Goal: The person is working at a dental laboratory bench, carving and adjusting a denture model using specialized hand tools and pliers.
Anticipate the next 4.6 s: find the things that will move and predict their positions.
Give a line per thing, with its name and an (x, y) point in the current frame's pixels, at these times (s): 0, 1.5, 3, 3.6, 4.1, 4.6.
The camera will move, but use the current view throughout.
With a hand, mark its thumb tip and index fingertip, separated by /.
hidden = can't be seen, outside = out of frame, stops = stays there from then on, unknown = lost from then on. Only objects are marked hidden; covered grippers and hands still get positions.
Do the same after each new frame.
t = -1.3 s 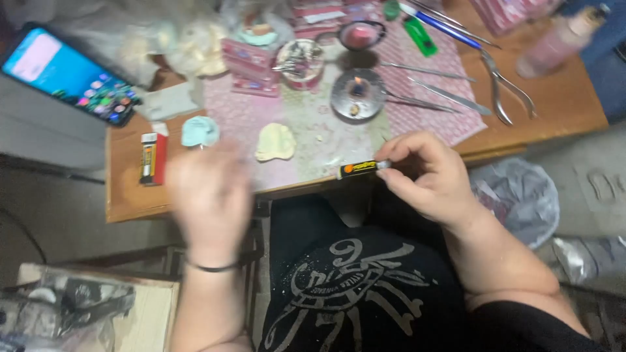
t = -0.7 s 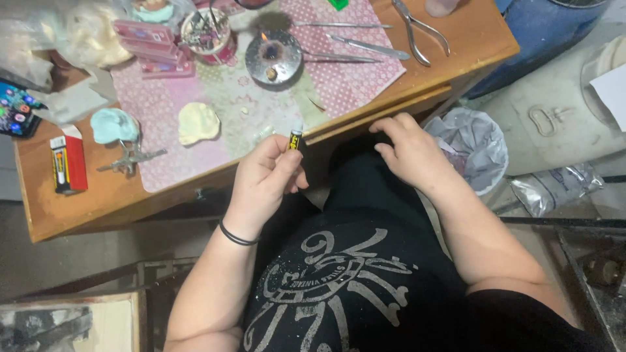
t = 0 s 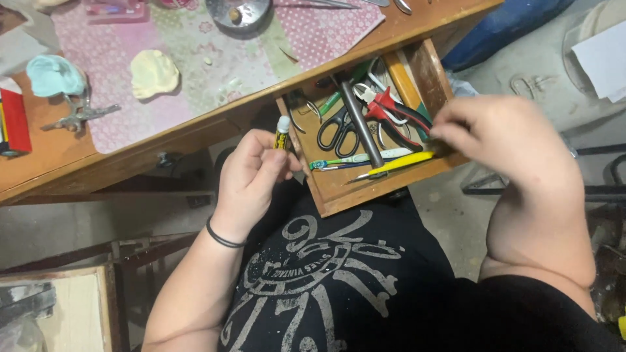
black and yellow glue tube: (281, 143) (295, 158) (300, 156) (299, 156) (275, 125) (198, 96)
small translucent glue cap: (284, 123) (296, 143) (302, 140) (301, 141) (278, 107) (213, 76)
wooden drawer: (370, 139) (370, 139) (370, 139) (370, 139) (351, 103) (310, 58)
red and black cutting pliers: (389, 110) (342, 116) (328, 115) (328, 115) (328, 115) hidden
steel dental pliers: hidden hidden (455, 63) (494, 83) (407, 88) (249, 88)
thin bent wire piece: hidden hidden (431, 114) (393, 136) hidden hidden
left hand: (282, 149)/(286, 153) (296, 163)/(300, 160) (300, 162)/(304, 161) (300, 160)/(305, 155) (275, 136)/(281, 122) (199, 94)/(208, 83)
right hand: (435, 130)/(439, 133) (375, 116)/(385, 109) (485, 77)/(469, 118) (487, 117)/(463, 128) (396, 81)/(405, 94) (296, 126)/(247, 95)

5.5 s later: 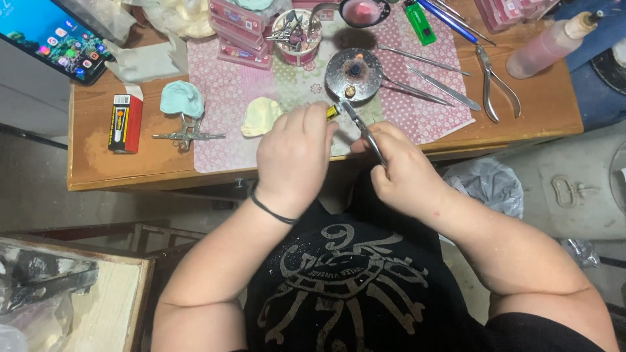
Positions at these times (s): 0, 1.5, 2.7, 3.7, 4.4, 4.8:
black and yellow glue tube: (331, 112) (363, 227) (344, 144) (350, 135) (347, 136) (343, 132)
small translucent glue cap: (342, 105) (372, 224) (332, 136) (341, 133) (338, 127) (336, 124)
steel dental pliers: (362, 129) (389, 194) (461, 72) stops
left hand: (334, 123)/(321, 114) (370, 274)/(344, 234) (349, 155)/(339, 127) (347, 124)/(333, 112) (340, 137)/(336, 123) (336, 103)/(310, 139)
right hand: (381, 166)/(358, 148) (405, 184)/(381, 175) (356, 140)/(343, 154) (339, 139)/(338, 136) (341, 138)/(337, 141) (334, 135)/(334, 130)

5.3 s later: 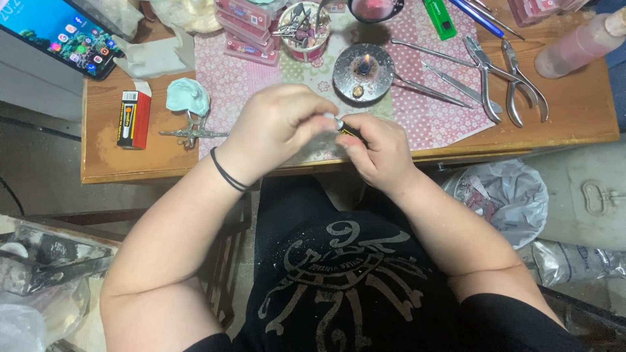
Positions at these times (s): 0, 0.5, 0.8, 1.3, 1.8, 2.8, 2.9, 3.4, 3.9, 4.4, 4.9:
black and yellow glue tube: (350, 131) (369, 137) (378, 143) (377, 135) (353, 142) (345, 136) (354, 134) (376, 133) (466, 90) (474, 57) (469, 62)
small translucent glue cap: (333, 120) hidden hidden hidden (242, 90) stops
pale yellow dental model: (265, 114) (265, 114) (270, 113) (267, 123) (287, 150) (296, 155) (296, 154) (298, 152) (291, 144) (302, 136) (287, 132)
left hand: (336, 120)/(335, 111) (237, 97)/(241, 95) (272, 122)/(259, 101) (283, 128)/(267, 102) (311, 145)/(305, 125) (318, 151)/(314, 134) (317, 150)/(313, 133) (316, 151)/(313, 131) (302, 145)/(291, 132) (299, 142)/(289, 133) (287, 137)/(275, 128)
right hand: (339, 134)/(338, 128) (361, 146)/(357, 128) (370, 147)/(358, 127) (372, 142)/(373, 116) (359, 151)/(360, 130) (345, 140)/(348, 124) (357, 138)/(359, 123) (371, 141)/(389, 128) (463, 93)/(471, 83) (466, 69)/(483, 55) (479, 73)/(495, 52)

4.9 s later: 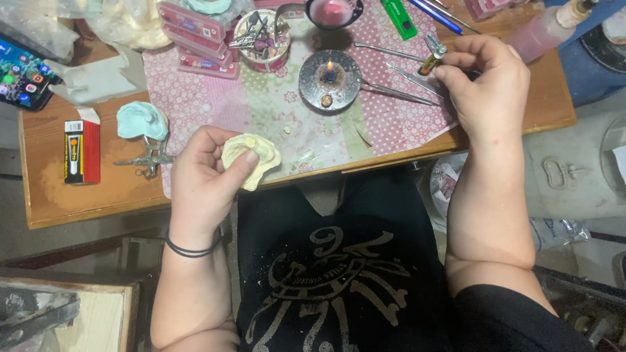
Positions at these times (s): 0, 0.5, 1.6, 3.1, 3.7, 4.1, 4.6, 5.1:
pale yellow dental model: (251, 157) (228, 155) (227, 136) (235, 144) (241, 147) (241, 147) (241, 145) (236, 161)
left hand: (255, 155)/(240, 146) (228, 150)/(215, 137) (236, 135)/(220, 122) (246, 141)/(228, 132) (255, 143)/(236, 135) (250, 145)/(234, 135) (246, 146)/(233, 134) (240, 149)/(234, 147)
right hand: (441, 70)/(454, 49) (343, 125)/(341, 124) (250, 133)/(249, 117) (256, 137)/(256, 125) (261, 138)/(265, 133) (258, 141)/(262, 132) (260, 143)/(280, 133) (242, 175)/(285, 158)

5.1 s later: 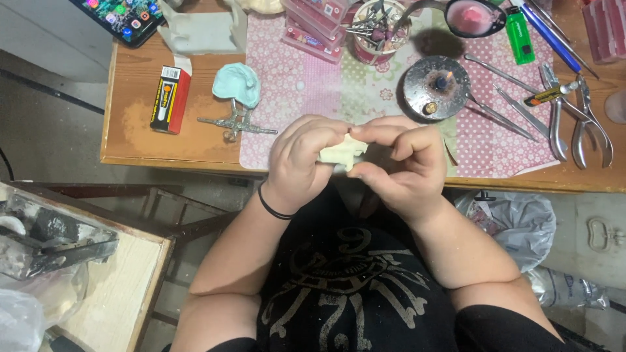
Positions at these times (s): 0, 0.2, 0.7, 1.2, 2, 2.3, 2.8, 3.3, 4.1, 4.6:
black and yellow glue tube: (549, 95) (549, 95) (549, 95) (549, 95) (549, 95) (549, 95) (549, 94) (554, 125) (399, 187) (408, 200)
small translucent glue cap: (300, 85) (300, 85) (300, 85) (300, 85) (300, 85) hidden hidden hidden (382, 180) (374, 189)
pale yellow dental model: (342, 153) (343, 156) (343, 157) (344, 151) (336, 137) (339, 134) stops
left hand: (345, 140)/(345, 138) (348, 144)/(346, 141) (344, 143)/(347, 142) (340, 139)/(344, 137) (338, 136)/(330, 108) (346, 135)/(334, 108) (353, 134)/(338, 102) (257, 92)/(260, 77) (374, 170)/(380, 177) (368, 168)/(356, 199)
right hand: (346, 168)/(395, 162) (347, 170)/(395, 170) (350, 169)/(393, 172) (353, 162)/(397, 160) (367, 144)/(396, 132) (385, 153)/(415, 143) (527, 102)/(567, 84) (539, 119)/(553, 119) (406, 197)/(403, 169) (409, 199)/(393, 193)

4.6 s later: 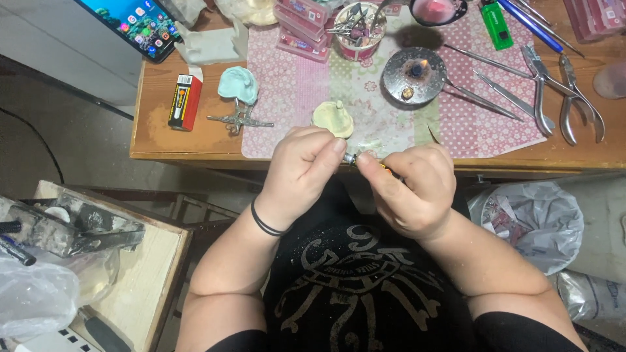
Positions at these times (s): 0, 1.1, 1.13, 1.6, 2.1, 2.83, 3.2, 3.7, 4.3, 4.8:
black and yellow glue tube: (377, 166) (359, 175) (359, 173) (353, 176) (349, 176) (349, 176) (349, 170) (353, 168) (341, 135) (335, 120)
small translucent glue cap: (345, 156) (342, 170) (342, 168) (338, 170) (333, 172) (336, 172) (331, 167) (352, 156) (375, 123) (352, 113)
red and black glue box: (185, 102) (185, 102) (185, 102) (185, 102) (185, 102) (185, 102) (185, 102) (185, 102) (278, 117) (322, 133)
left hand: (342, 140)/(335, 172) (350, 180)/(337, 164) (348, 178)/(337, 161) (348, 183)/(332, 163) (343, 183)/(327, 166) (343, 182)/(332, 174) (340, 183)/(322, 168) (284, 122)/(280, 120) (276, 138)/(278, 97) (336, 142)/(327, 107)
right hand: (377, 165)/(362, 159) (365, 179)/(349, 166) (364, 177)/(351, 162) (361, 177)/(346, 167) (357, 182)/(342, 167) (353, 186)/(348, 169) (352, 181)/(346, 156) (355, 171)/(343, 171) (360, 133)/(374, 115) (356, 116)/(366, 105)

